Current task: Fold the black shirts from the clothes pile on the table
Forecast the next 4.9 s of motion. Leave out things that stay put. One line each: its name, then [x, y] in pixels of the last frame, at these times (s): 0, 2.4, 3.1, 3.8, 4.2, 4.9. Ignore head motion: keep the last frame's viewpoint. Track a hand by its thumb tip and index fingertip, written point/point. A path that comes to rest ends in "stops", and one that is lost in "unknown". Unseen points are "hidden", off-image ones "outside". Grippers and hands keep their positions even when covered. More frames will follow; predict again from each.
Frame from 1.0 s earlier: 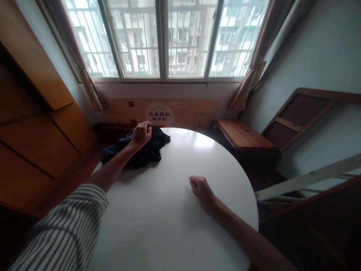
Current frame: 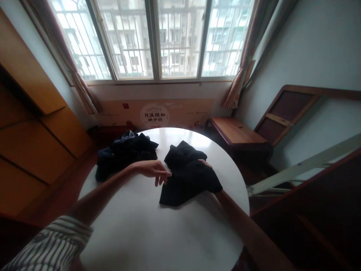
black polo shirt: [189, 175] [185, 182] [184, 188] [181, 194] [183, 188] [182, 185]

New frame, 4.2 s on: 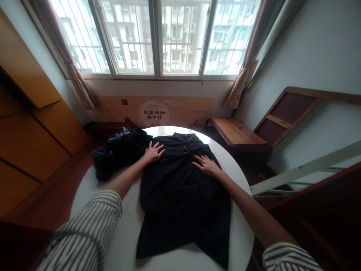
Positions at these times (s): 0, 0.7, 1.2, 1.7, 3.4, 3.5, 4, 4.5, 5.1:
left hand: [165, 150]/[162, 145] [165, 171]/[167, 162] [153, 248]/[159, 224] [125, 237]/[128, 239] [154, 138]/[152, 138] [153, 134]/[152, 133] [143, 133]/[143, 126] [134, 240]/[146, 236] [174, 181]/[171, 183]
right hand: [193, 164]/[194, 155] [206, 156]/[208, 146] [205, 237]/[200, 205] [237, 249]/[231, 256] [186, 260]/[176, 216] [187, 264]/[176, 220] [219, 248]/[202, 229] [257, 237]/[237, 229] [202, 180]/[194, 178]

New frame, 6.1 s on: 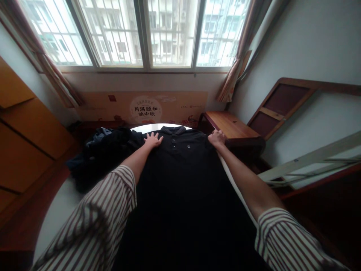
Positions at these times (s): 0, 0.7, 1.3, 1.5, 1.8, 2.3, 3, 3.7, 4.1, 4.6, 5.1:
black polo shirt: [180, 190] [180, 192] [183, 190] [183, 191] [178, 196] [178, 199] [179, 197] [180, 197] [180, 196] [177, 195] [178, 191]
left hand: [164, 137]/[158, 133] [174, 142]/[171, 138] [160, 137]/[157, 133] [157, 135]/[156, 133] [142, 137]/[135, 131] [136, 131]/[132, 126] [160, 146]/[155, 140] [155, 146]/[155, 146] stops
right hand: [209, 135]/[211, 134] [221, 145]/[225, 143] [160, 246]/[147, 211] outside/[135, 247] outside outside outside [214, 146]/[221, 144] [214, 141]/[219, 138] [200, 137]/[201, 137] unknown

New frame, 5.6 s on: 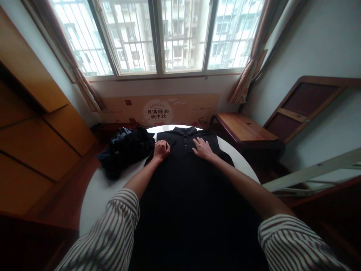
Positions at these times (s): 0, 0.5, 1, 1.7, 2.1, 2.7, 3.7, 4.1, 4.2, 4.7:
black polo shirt: [191, 190] [190, 190] [190, 193] [195, 189] [208, 191] [217, 195] [221, 196] [219, 199] stops
left hand: [168, 145]/[168, 145] [147, 170]/[143, 166] [147, 159]/[147, 159] [163, 140]/[160, 137] [181, 120]/[181, 117] [210, 130]/[209, 128] [212, 264]/[199, 233] outside outside [199, 231]/[190, 234]
right hand: [192, 150]/[193, 141] [178, 264]/[173, 242] outside/[107, 256] [155, 252]/[158, 249] [243, 245]/[233, 238] [274, 257]/[265, 244] [268, 242]/[266, 225] [274, 251]/[271, 256] [274, 253]/[266, 254] [254, 189]/[260, 200]

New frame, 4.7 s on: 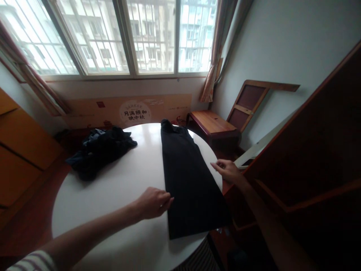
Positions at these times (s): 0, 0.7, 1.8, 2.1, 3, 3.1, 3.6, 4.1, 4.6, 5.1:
black polo shirt: [188, 177] [187, 168] [189, 178] [189, 177] [190, 178] [190, 178] [188, 178] [187, 174] [187, 176] [180, 170]
left hand: [172, 202]/[166, 207] [184, 230]/[196, 202] [179, 242]/[175, 240] [178, 243]/[176, 240] [177, 245]/[179, 240] [177, 247]/[179, 240] [168, 225]/[180, 227] [175, 218]/[184, 214] [170, 218]/[178, 213] [152, 188]/[155, 189]
right hand: [210, 163]/[215, 170] [183, 129]/[184, 129] [210, 171]/[214, 178] [204, 167]/[207, 169] [213, 180]/[210, 171] [216, 182]/[212, 173] [232, 220]/[215, 208] [216, 222]/[209, 203] [231, 222]/[218, 216] unknown

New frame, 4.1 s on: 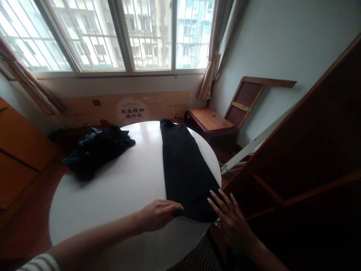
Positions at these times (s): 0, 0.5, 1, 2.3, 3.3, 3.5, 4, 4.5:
black polo shirt: [187, 172] [186, 173] [179, 167] [178, 149] [177, 167] [177, 176] [179, 182] [178, 185]
left hand: [175, 215]/[184, 211] [170, 216]/[178, 210] [151, 186]/[154, 187] [168, 151]/[170, 149] [151, 192]/[161, 190] [150, 202]/[155, 199] [154, 215]/[159, 212] [146, 187]/[163, 190]
right hand: [216, 218]/[208, 200] [230, 217]/[218, 212] unknown

